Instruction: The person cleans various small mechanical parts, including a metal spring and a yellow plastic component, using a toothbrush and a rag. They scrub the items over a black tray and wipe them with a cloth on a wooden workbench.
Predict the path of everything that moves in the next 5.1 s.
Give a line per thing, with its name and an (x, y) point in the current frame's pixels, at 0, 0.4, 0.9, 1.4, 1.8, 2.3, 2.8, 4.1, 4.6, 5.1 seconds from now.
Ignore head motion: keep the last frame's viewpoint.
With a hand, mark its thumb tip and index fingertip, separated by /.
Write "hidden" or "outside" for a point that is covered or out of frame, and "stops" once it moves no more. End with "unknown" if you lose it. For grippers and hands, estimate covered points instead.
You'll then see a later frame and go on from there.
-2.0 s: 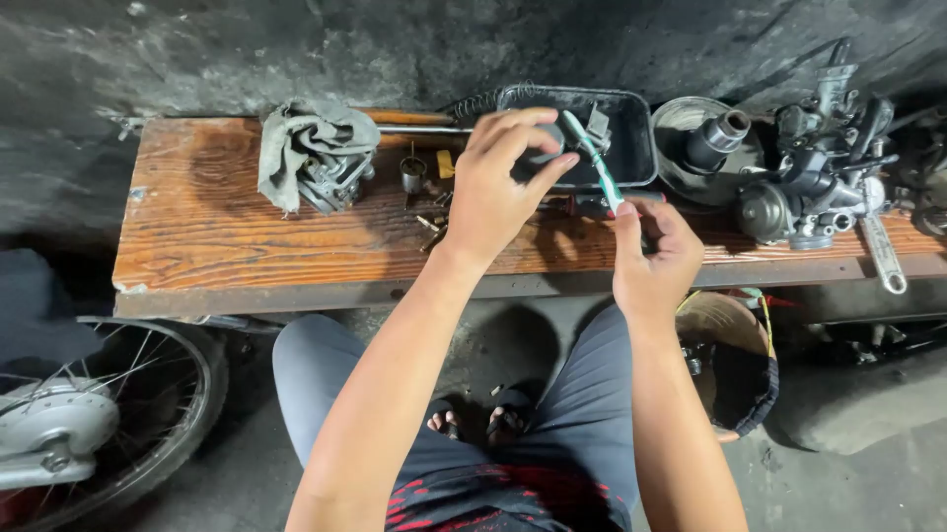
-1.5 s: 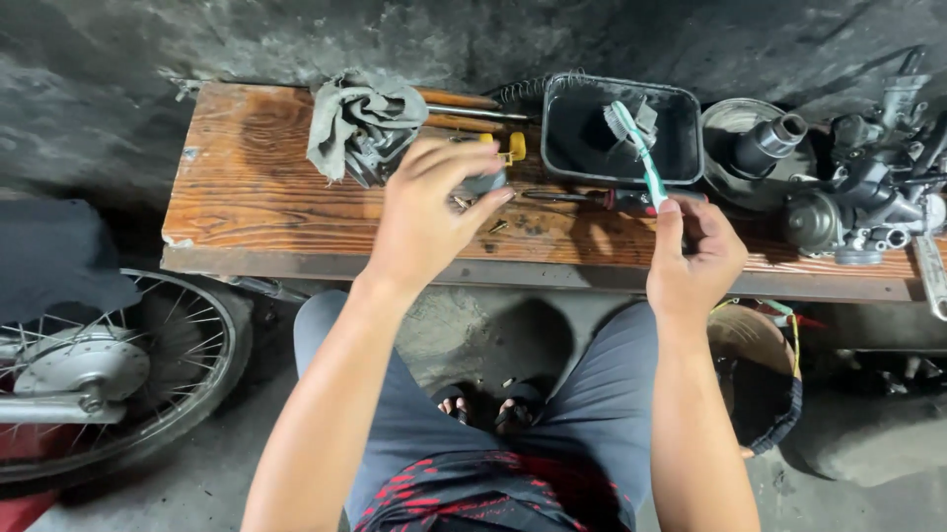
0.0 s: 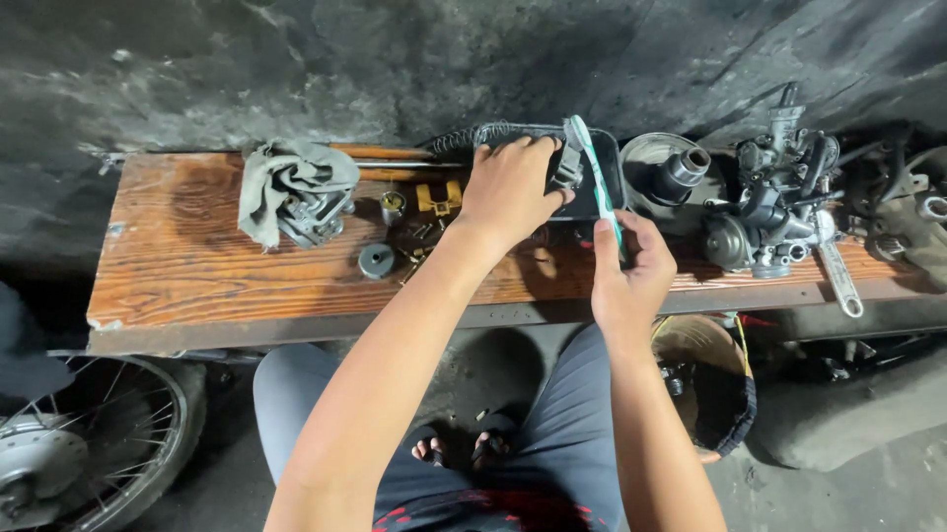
green and white toothbrush: (598, 180) (612, 176) (622, 177) (622, 178) (617, 178) (628, 176) (623, 176) (605, 182) stops
grey metal carburetor float bowl: (568, 163) (565, 161) (564, 150) (582, 153) (585, 142) (591, 149) (596, 170) (587, 174) stops
left hand: (562, 196)/(556, 150) (561, 190)/(563, 166) (571, 182)/(552, 152) (587, 184)/(560, 126) (596, 165)/(560, 124) (600, 180)/(573, 127) (585, 205)/(582, 125) (512, 175)/(510, 189) (503, 171)/(504, 186) (535, 203)/(524, 185)
right hand: (604, 220)/(608, 215) (614, 224)/(619, 218) (619, 232)/(633, 208) (622, 235)/(633, 220) (621, 236)/(632, 220) (635, 232)/(641, 217) (632, 234)/(638, 219) (622, 237)/(625, 222) stops

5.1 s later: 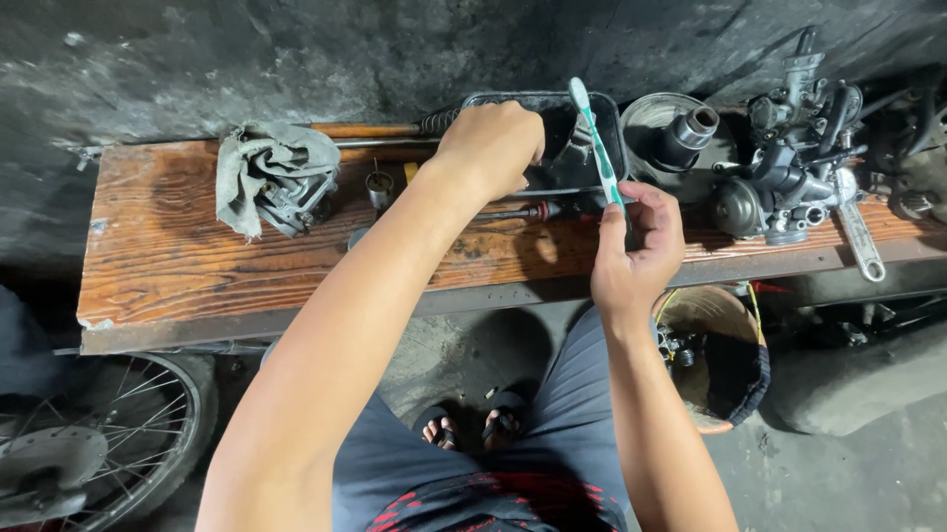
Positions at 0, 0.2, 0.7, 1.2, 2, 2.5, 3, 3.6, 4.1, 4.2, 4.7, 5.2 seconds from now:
left hand: (529, 175)/(517, 156) (533, 178)/(532, 157) (536, 181)/(533, 158) (535, 179)/(529, 173) (539, 171)/(543, 172) (537, 135)/(546, 123) (526, 134)/(531, 156) (438, 91)/(456, 86) (517, 118)/(503, 120) (525, 169)/(524, 159) (464, 157)/(485, 170) (481, 163)/(494, 170)

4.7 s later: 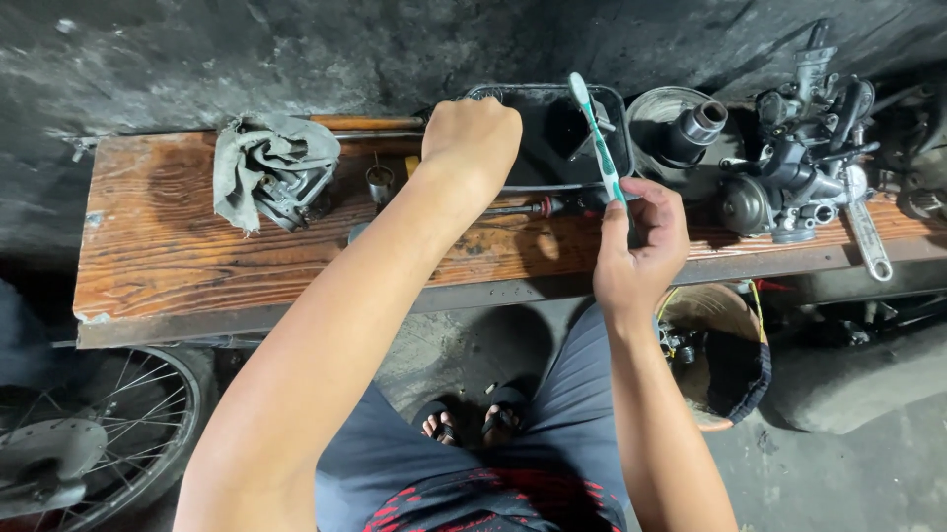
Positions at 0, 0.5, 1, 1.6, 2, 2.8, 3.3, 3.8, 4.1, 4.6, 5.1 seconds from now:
green and white toothbrush: (599, 142) (597, 142) (592, 148) (595, 152) (606, 118) (469, 44) (464, 26) (466, 31) (468, 33) (480, 45) (519, 67)
left hand: (466, 151)/(488, 165) (483, 158)/(497, 165) (535, 180)/(541, 144) (522, 172)/(524, 155) (563, 128)/(577, 101) (478, 67)/(481, 47) (475, 55)/(477, 39) (473, 59)/(475, 46) (473, 59)/(476, 44) (477, 70)/(482, 54) (517, 100)/(499, 66)
right hand: (621, 203)/(624, 187) (621, 203)/(620, 188) (617, 202)/(616, 187) (617, 195)/(623, 185) (615, 117)/(618, 98) (472, 173)/(494, 144) (478, 165)/(498, 137) (513, 165)/(521, 147) (522, 161)/(525, 152) (504, 151)/(520, 156) (556, 125)/(558, 76)

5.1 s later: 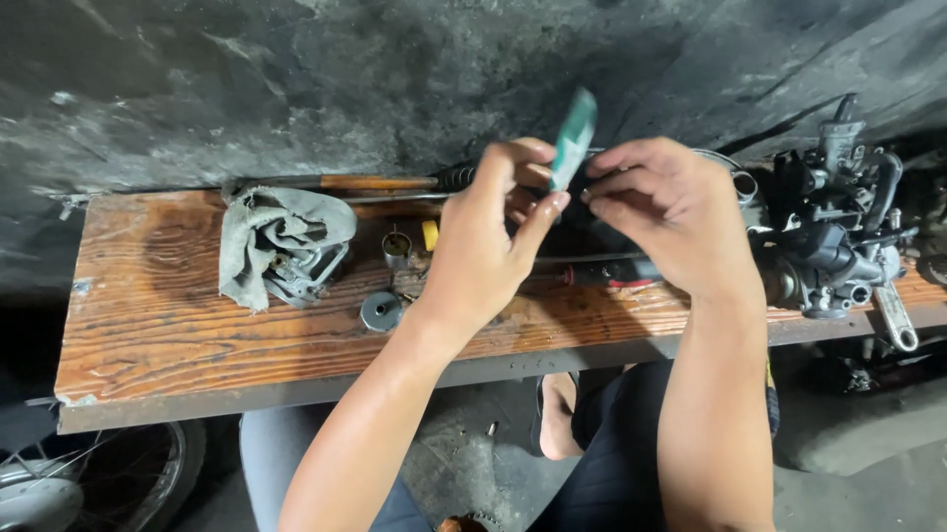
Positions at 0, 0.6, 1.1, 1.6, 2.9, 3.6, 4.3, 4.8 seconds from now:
green and white toothbrush: (565, 163) (611, 206) (630, 203) (643, 219) (698, 185) (677, 191) (687, 195) (705, 197)
small thin metal pin: (586, 194) hidden hidden (577, 185) (554, 169) (551, 174) (562, 180) (554, 177)
left hand: (562, 195)/(544, 160) (605, 227)/(603, 197) (585, 223)/(587, 210) (569, 192)/(565, 183) (557, 184)/(542, 145) (542, 185)/(538, 141) (559, 192)/(544, 152) (549, 182)/(542, 190)
right hand: (594, 209)/(598, 160) (600, 219)/(623, 157) (622, 207)/(614, 196) (635, 217)/(647, 215) (770, 171)/(758, 202) (722, 176)/(729, 208) (732, 177)/(738, 210) (772, 179)/(765, 215)

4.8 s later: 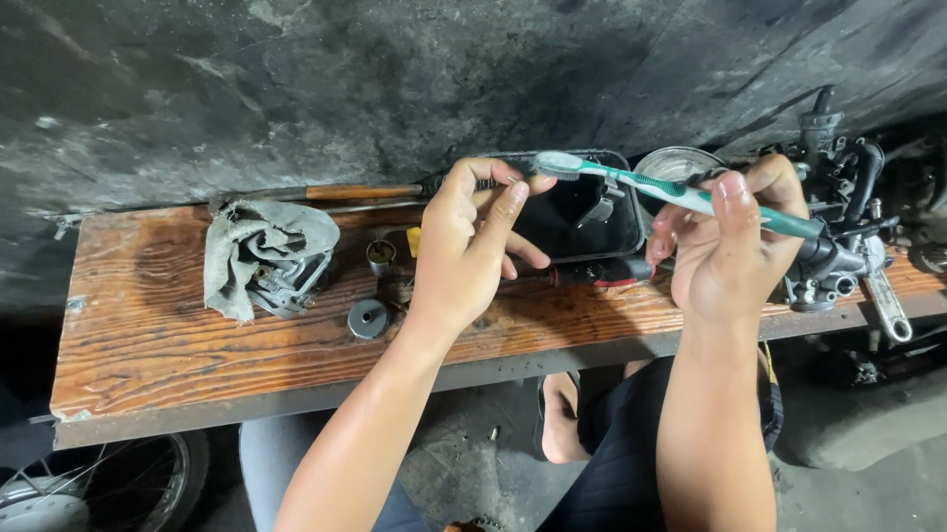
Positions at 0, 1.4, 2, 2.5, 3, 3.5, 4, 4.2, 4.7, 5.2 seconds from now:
green and white toothbrush: (678, 194) (631, 235) (590, 239) (590, 239) (590, 239) (590, 239) (590, 239) (590, 239) hidden hidden
small thin metal pin: (522, 180) (549, 220) (506, 220) (464, 220) (458, 213) (450, 204) hidden hidden hidden hidden
grey cloth rag: (266, 250) (266, 250) (266, 250) (266, 250) (258, 151) (484, 163) (561, 190) (535, 247) (558, 256) (526, 261)
left hand: (518, 186)/(513, 194) (539, 224)/(546, 225) (529, 243)/(536, 209) (394, 234)/(335, 159) (121, 235)/(103, 168) (395, 211)/(413, 196) (533, 223)/(557, 163) (558, 211)/(572, 181) (594, 239)/(596, 225) (574, 236)/(582, 228)
right hand: (736, 174)/(735, 209) (639, 236)/(649, 195) (553, 232)/(548, 198) (474, 221)/(468, 221) (349, 226)/(344, 228) (468, 215)/(478, 211) (555, 202)/(563, 195) (575, 221)/(579, 223) (587, 248)/(644, 206) (576, 234)/(628, 193)

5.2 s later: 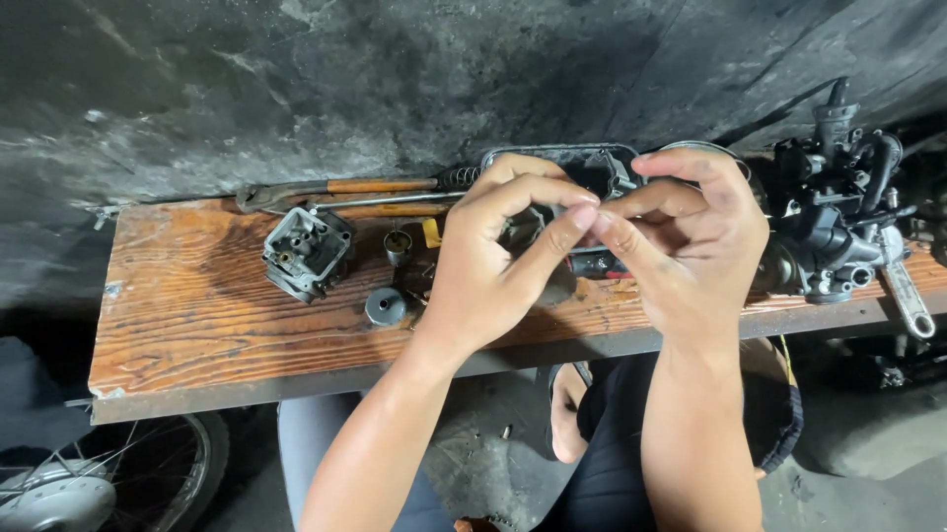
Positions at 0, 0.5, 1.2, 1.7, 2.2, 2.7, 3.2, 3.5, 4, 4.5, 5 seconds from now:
small thin metal pin: hidden (578, 190) (573, 195) (581, 194) (577, 200) (604, 175) hidden hidden hidden (593, 179) hidden
grey cloth rag: (540, 251) (605, 193) (600, 229) (600, 240) (577, 217) (566, 207) (568, 212) (559, 207) (566, 219) (525, 190) (570, 197)
left hand: (585, 212)/(593, 205) (558, 194)/(566, 180) (571, 203)/(561, 208) (568, 202)/(570, 204) (559, 195)/(558, 191) (566, 219)/(580, 167) (578, 220)/(579, 188) (565, 202)/(572, 188) (570, 213)/(578, 193) (527, 185)/(528, 164) (545, 206)/(561, 180)
right hand: (589, 214)/(639, 173) (567, 196)/(571, 177) (566, 213)/(584, 207) (587, 206)/(605, 202) (595, 193)/(595, 180) (617, 183)/(620, 188) (591, 211)/(596, 215) (588, 215)/(596, 213) (589, 210)/(600, 210) (607, 183)/(608, 197) (583, 205)/(594, 208)

